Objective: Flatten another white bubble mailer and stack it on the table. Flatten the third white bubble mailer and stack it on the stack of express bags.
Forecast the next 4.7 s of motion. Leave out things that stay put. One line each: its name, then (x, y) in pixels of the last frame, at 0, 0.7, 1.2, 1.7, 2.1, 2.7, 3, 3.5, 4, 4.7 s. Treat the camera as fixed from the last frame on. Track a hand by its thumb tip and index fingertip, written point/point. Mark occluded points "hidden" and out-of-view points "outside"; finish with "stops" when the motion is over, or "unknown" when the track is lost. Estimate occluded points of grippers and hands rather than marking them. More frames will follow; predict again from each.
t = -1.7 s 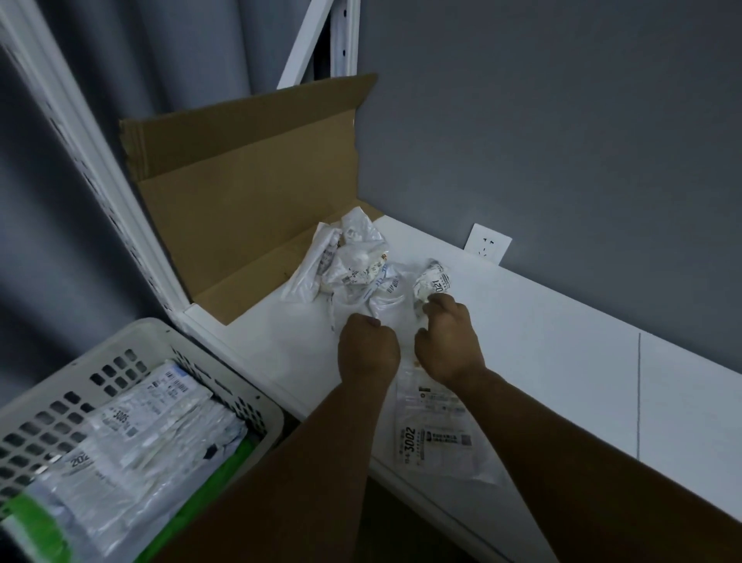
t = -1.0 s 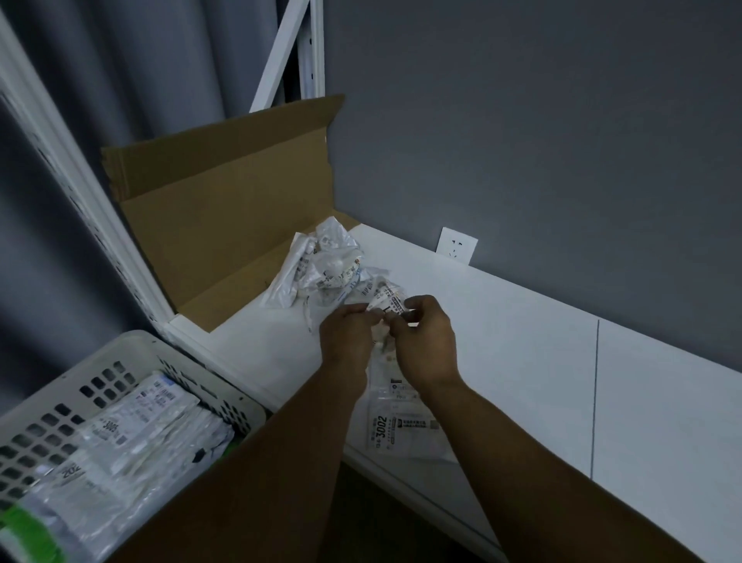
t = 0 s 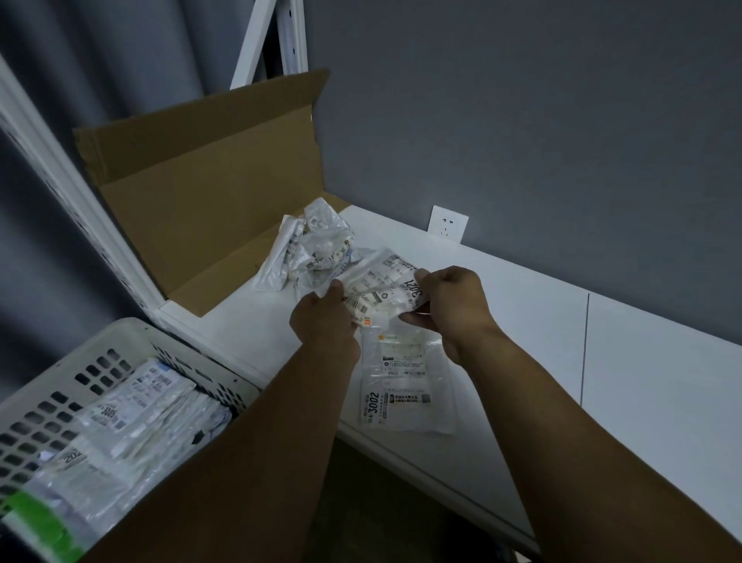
white mailer labeled 3021: (380, 288) (396, 275) (371, 301) (393, 321) (386, 344) (353, 355) (361, 352) (357, 356) (370, 352) (366, 367)
white mailer labeled 3002: (406, 381) (406, 381) (406, 381) (406, 381) (406, 381) (426, 363) (436, 363) (439, 364) (437, 355) (451, 376)
left hand: (337, 283)/(339, 290) (355, 289)/(352, 277) (349, 276)/(347, 276) (378, 295)/(378, 301) (346, 309)/(348, 322) (321, 331)/(308, 313) (373, 344)/(366, 318) (380, 353)/(368, 324) (396, 359)/(384, 335) (285, 304)/(280, 285)
right hand: (421, 272)/(417, 288) (399, 303)/(413, 303) (410, 313)/(415, 301) (411, 295)/(407, 316) (410, 316)/(412, 336) (401, 377)/(413, 343) (406, 347)/(415, 313) (401, 358)/(411, 326) (409, 349)/(417, 317) (305, 278)/(295, 271)

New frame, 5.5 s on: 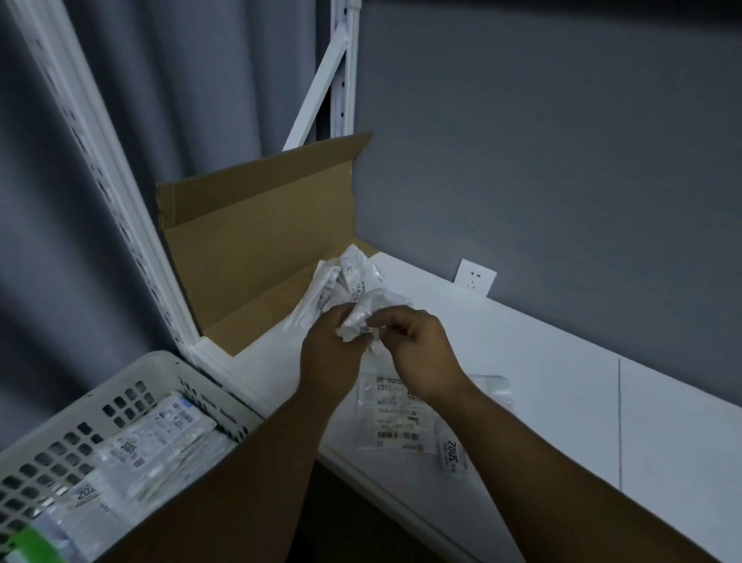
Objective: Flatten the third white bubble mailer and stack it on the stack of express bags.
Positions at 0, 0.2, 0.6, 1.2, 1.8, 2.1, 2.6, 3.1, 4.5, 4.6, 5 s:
white mailer labeled 4011: (371, 312) (404, 319) (431, 344) (449, 359) (448, 364) (445, 360) (444, 392) (478, 369) (481, 420) stops
left hand: (375, 331)/(365, 307) (396, 335)/(403, 326) (420, 322)/(420, 332) (432, 320)/(421, 360) (409, 324)/(413, 358) (401, 323)/(405, 345) (437, 352)/(421, 307) (443, 381)/(437, 376) (446, 439)/(456, 442) (448, 444)/(456, 444) (442, 430)/(451, 444)
right hand: (390, 332)/(366, 323) (421, 334)/(412, 329) (439, 339)/(444, 332) (484, 341)/(469, 349) (466, 339)/(468, 345) (455, 356)/(467, 375) (467, 366)/(476, 385) (510, 375)/(513, 375) (442, 405)/(447, 373) (444, 406)/(448, 375) (442, 405)/(448, 368)

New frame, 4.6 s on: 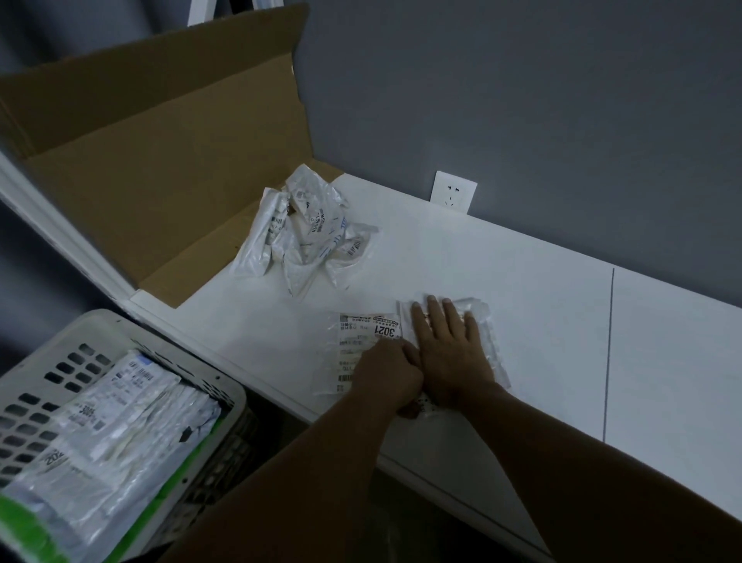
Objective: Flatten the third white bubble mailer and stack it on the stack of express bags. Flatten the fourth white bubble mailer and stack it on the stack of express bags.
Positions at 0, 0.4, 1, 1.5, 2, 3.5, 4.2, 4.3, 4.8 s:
white mailer labeled 4005: (314, 199) (314, 199) (314, 199) (296, 185) (302, 168) (378, 255) (378, 246) (373, 249) (367, 271)
white mailer labeled 3010: (261, 232) (261, 232) (261, 232) (262, 220) (257, 230) (264, 252) stops
left hand: (415, 375)/(421, 376) (407, 362)/(417, 376) (261, 242)/(248, 231) (290, 248)/(287, 257) (290, 261)/(282, 250) (349, 252)/(351, 260) (322, 235)/(340, 264) (314, 240)/(330, 266) (296, 256)/(311, 274)
right hand: (407, 337)/(418, 302) (403, 337)/(417, 295) (307, 232)/(308, 196) (302, 202)/(302, 180) (327, 197)/(322, 162) (367, 257)/(364, 274) (420, 250)/(421, 256) (429, 254)/(422, 260) (441, 277)/(447, 292)

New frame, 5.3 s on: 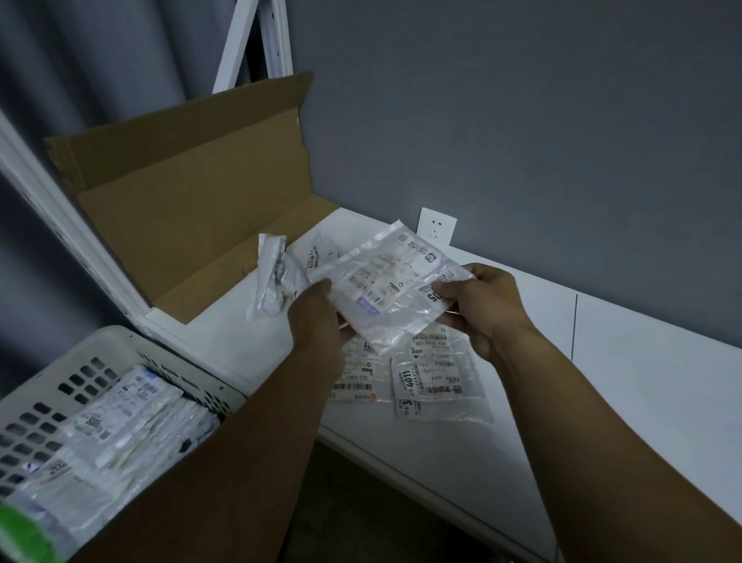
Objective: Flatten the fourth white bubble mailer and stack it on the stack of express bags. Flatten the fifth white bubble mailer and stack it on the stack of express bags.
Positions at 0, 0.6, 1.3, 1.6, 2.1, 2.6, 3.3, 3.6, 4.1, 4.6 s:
white mailer labeled 3021: (361, 371) (361, 371) (361, 371) (361, 371) (361, 371) (361, 371) (346, 362) (335, 357) (372, 324) (424, 354)
white mailer labeled 4005: (388, 286) (422, 322) (440, 355) (439, 354) (435, 357) (436, 357) (430, 361) stops
left hand: (333, 286)/(338, 285) (387, 344)/(387, 340) (395, 371)/(397, 364) (398, 349)/(396, 358) (391, 354)/(387, 353) (386, 354)/(381, 347) (327, 356)/(303, 352) (314, 343)/(312, 345) (355, 318)/(349, 311) (401, 362)/(391, 338)
right hand: (434, 290)/(438, 283) (473, 342)/(470, 332) (472, 360)/(487, 360) (400, 338)/(406, 309) (396, 351)/(408, 321) (396, 352)/(410, 321) (358, 363)/(368, 352) (348, 360)/(360, 356) (390, 309)/(411, 308) (445, 338)/(469, 339)

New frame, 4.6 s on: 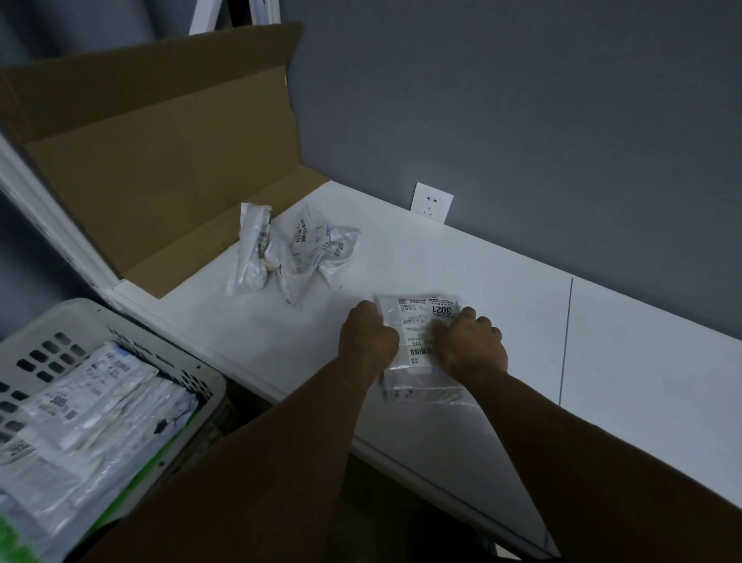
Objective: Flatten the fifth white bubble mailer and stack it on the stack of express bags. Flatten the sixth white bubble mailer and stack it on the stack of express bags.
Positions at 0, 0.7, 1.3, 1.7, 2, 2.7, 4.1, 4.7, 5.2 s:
small white mailer with orange mark: (276, 247) (276, 247) (267, 238) (264, 210) (280, 221) (297, 280) (322, 347) (310, 345) (313, 344)
white mailer labeled 3010: (250, 248) (250, 248) (250, 240) (227, 245) (257, 277) hidden (263, 277) (259, 274) (250, 273)
left hand: (391, 343)/(381, 317) (298, 291)/(293, 270) (260, 270)/(240, 268) (239, 276)/(228, 283) (269, 300)/(241, 311) (278, 238)/(292, 247) (298, 311)/(284, 310) (262, 304)/(252, 283) (251, 298)/(232, 299)
right hand: (438, 318)/(463, 319) (355, 296)/(370, 282) (259, 264)/(269, 254) (289, 239)/(294, 225) (310, 256)/(316, 241) (312, 311)/(326, 307) (350, 337)/(369, 321) (289, 350)/(316, 311) (289, 346)/(321, 310)

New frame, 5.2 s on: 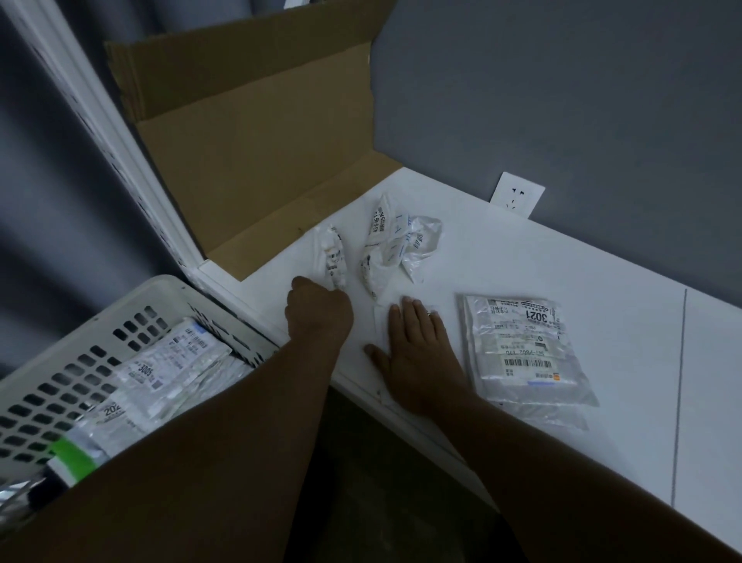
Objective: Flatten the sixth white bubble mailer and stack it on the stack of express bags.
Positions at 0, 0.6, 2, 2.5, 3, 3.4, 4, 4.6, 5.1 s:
small white mailer with orange mark: (408, 346) (462, 424) (462, 424) (462, 424) (462, 424) (462, 424) hidden hidden hidden
white mailer labeled 3010: (330, 261) (395, 264) (429, 313) (433, 316) (451, 287) (432, 317) (419, 354) (412, 352) (412, 355)
left hand: (331, 288)/(310, 287) (360, 261)/(360, 273) (357, 248)/(350, 272) (373, 261)/(373, 295) (385, 286)/(391, 291) (393, 311)/(393, 325) (388, 369)/(382, 369) (376, 298)/(374, 308) (372, 304)/(362, 311)
right hand: (370, 342)/(398, 305) (431, 256)/(425, 243) (483, 264)/(475, 297) (480, 279)/(487, 297) (449, 300)/(449, 290) (448, 317)/(449, 312) (430, 340)/(429, 316) (378, 337)/(394, 301) (370, 343)/(392, 309)

